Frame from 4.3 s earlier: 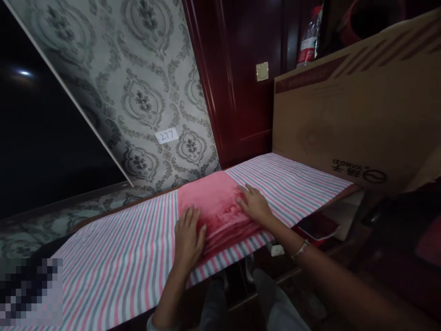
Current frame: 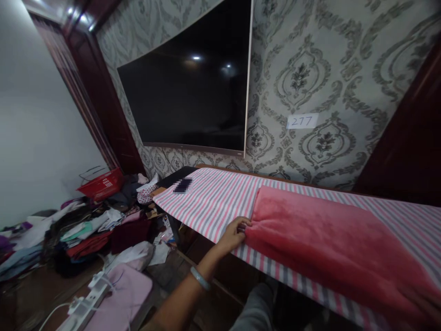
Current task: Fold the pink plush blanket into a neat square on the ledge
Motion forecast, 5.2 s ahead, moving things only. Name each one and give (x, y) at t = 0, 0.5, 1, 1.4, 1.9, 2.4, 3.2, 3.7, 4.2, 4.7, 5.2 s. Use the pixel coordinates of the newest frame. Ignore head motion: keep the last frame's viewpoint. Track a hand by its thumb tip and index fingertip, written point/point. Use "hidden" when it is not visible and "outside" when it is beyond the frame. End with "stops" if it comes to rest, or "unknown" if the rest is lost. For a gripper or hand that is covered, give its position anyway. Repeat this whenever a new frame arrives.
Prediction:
pink plush blanket: (327, 241) (333, 244) (319, 232) (323, 229) stops
left hand: (248, 235)/(251, 227) (258, 229)/(253, 224) (254, 217)/(250, 212) (301, 225)/(294, 205) (295, 230)/(287, 209) (292, 228)/(285, 209) (301, 202)/(296, 191) (297, 201)/(289, 190) (281, 195)/(275, 189) (281, 196)/(275, 188) (299, 216)/(292, 200)

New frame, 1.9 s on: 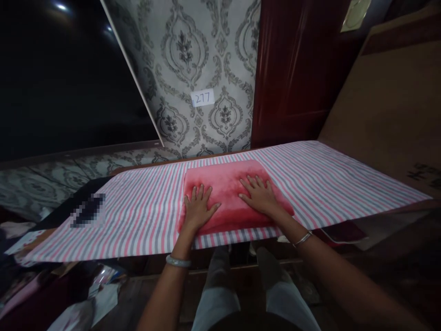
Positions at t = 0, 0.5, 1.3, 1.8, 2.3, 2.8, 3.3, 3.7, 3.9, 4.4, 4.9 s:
left hand: (218, 204)/(210, 188) (216, 203)/(209, 188) (218, 177)/(214, 169) (216, 177)/(209, 170) (204, 178)/(199, 173) (204, 178)/(199, 173) (217, 191)/(211, 178) (220, 203)/(214, 188) (220, 203)/(214, 188) (219, 201)/(214, 187) (212, 213)/(208, 199)
right hand: (240, 193)/(241, 179) (228, 183)/(230, 172) (230, 170)/(232, 163) (234, 174)/(237, 166) (235, 174)/(237, 167) (234, 176)/(236, 168) (233, 193)/(234, 179) (234, 193)/(235, 178) (233, 196)/(234, 181) (231, 208)/(229, 191) (254, 206)/(252, 191)

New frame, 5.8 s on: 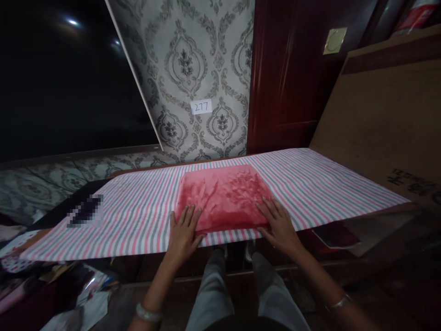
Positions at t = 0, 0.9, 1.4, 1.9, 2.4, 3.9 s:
pink plush blanket: (223, 198) (221, 198) (220, 166) (221, 202) stops
left hand: (202, 230)/(201, 209) (177, 228)/(186, 213) (152, 147)/(149, 138) (191, 160)/(188, 155) (215, 189)/(210, 179) (216, 190)/(211, 180)
right hand: (257, 223)/(255, 203) (273, 218)/(261, 200) (282, 135)/(282, 122) (241, 155)/(241, 147) (224, 188)/(224, 178) (224, 188)/(225, 178)

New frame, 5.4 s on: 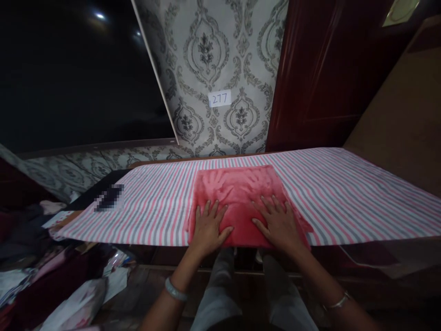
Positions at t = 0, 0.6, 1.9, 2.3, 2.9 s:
pink plush blanket: (241, 204) (238, 206) (251, 184) (233, 199) (236, 206)
left hand: (231, 227)/(227, 206) (191, 201)/(187, 196) unknown
right hand: (253, 218)/(252, 202) (293, 197)/(289, 192) (286, 189)/(283, 181) (286, 192)/(283, 183) (279, 187)/(278, 175)

